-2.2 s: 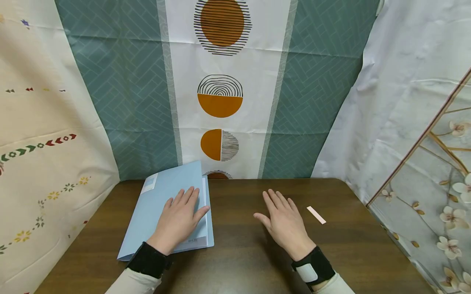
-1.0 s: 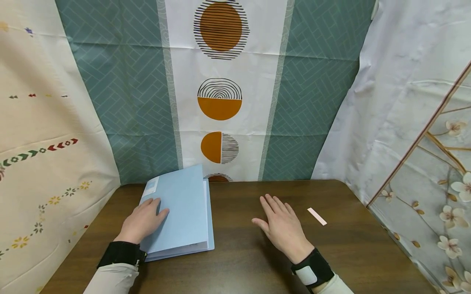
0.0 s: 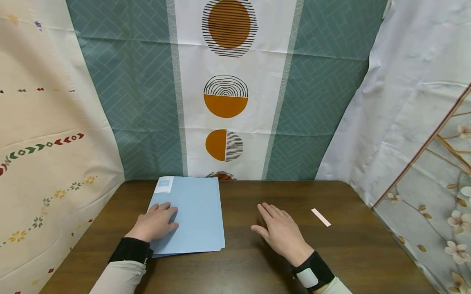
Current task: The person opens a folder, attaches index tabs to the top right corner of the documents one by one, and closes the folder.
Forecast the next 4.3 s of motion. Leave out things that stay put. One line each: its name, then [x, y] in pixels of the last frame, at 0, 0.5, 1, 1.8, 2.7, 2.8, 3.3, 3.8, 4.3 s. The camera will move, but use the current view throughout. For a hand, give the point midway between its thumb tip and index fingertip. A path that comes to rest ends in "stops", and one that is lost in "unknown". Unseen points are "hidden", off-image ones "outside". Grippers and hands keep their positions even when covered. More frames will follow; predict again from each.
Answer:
light blue folder: [186, 215] [200, 215] [213, 218] [231, 221] [240, 220] stops
left hand: [174, 219] [186, 221] [199, 224] [219, 231] [227, 231] [227, 230] [236, 239] [244, 251] [248, 252]
right hand: [254, 217] [244, 225] [237, 238] [256, 241] [265, 238] stops

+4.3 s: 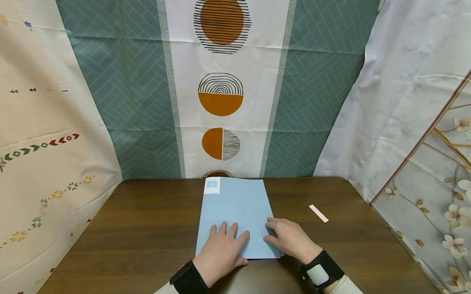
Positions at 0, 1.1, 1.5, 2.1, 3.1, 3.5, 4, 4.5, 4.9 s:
light blue folder: [237, 216] [238, 217] [238, 216] [236, 213] [221, 214] [212, 213] [207, 211] [203, 211] [202, 211]
left hand: [246, 250] [245, 250] [246, 243] [242, 235] [204, 219] [190, 216] [174, 216] [166, 209] [164, 212]
right hand: [264, 233] [265, 222] [271, 216] [264, 234] stops

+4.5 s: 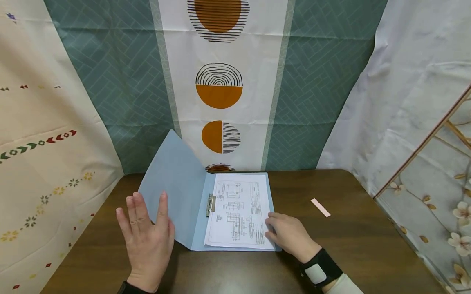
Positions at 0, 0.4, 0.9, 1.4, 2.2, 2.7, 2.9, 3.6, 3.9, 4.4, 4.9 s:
left hand: [162, 207] [162, 208] [194, 232] [199, 235] [199, 234] [198, 237] [198, 235] [201, 222] [214, 212] stops
right hand: [265, 231] [265, 231] [262, 231] [263, 231] [264, 231] [264, 231] [263, 230] [263, 231] [263, 229] [277, 214] [301, 209]

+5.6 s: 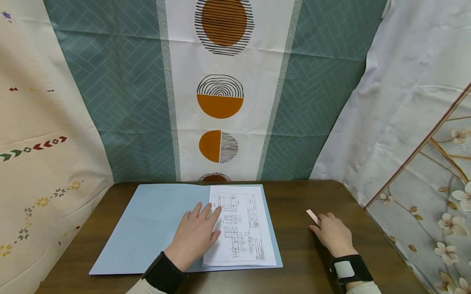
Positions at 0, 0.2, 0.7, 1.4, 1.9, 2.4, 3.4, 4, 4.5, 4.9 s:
pink index tab pad: [314, 217] [314, 217] [313, 216] [302, 213] [275, 205] [249, 212] [234, 223] [235, 222] [235, 223] [236, 227]
left hand: [217, 222] [217, 222] [216, 221] [217, 220] [223, 218] [229, 217] [231, 228] stops
right hand: [313, 225] [313, 226] [315, 223] [305, 218] [277, 210] [252, 216] [237, 227] [240, 226] stops

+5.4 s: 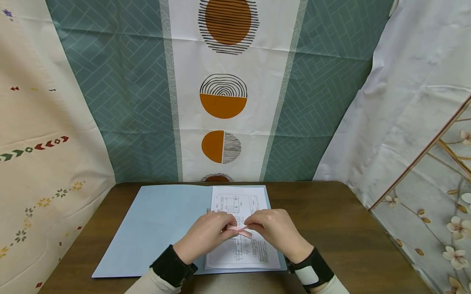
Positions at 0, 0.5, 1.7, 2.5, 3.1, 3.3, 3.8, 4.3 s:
single pink index tab: hidden hidden hidden [239, 226] [240, 224] [240, 224] [240, 223] [243, 217]

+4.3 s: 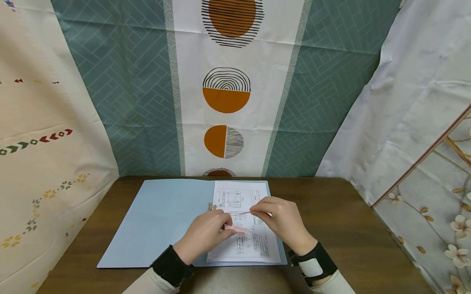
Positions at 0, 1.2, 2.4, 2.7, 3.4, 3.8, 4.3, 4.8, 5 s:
pink index tab pad: [235, 229] [244, 280] [239, 280] stops
single pink index tab: [245, 212] [247, 211] [248, 209] [250, 210] [262, 203] [268, 193] [264, 186] stops
left hand: [230, 233] [234, 280] [230, 231] [226, 225] stops
right hand: [249, 214] [251, 212] [253, 211] [254, 212] [264, 206] [270, 195] [266, 184] stops

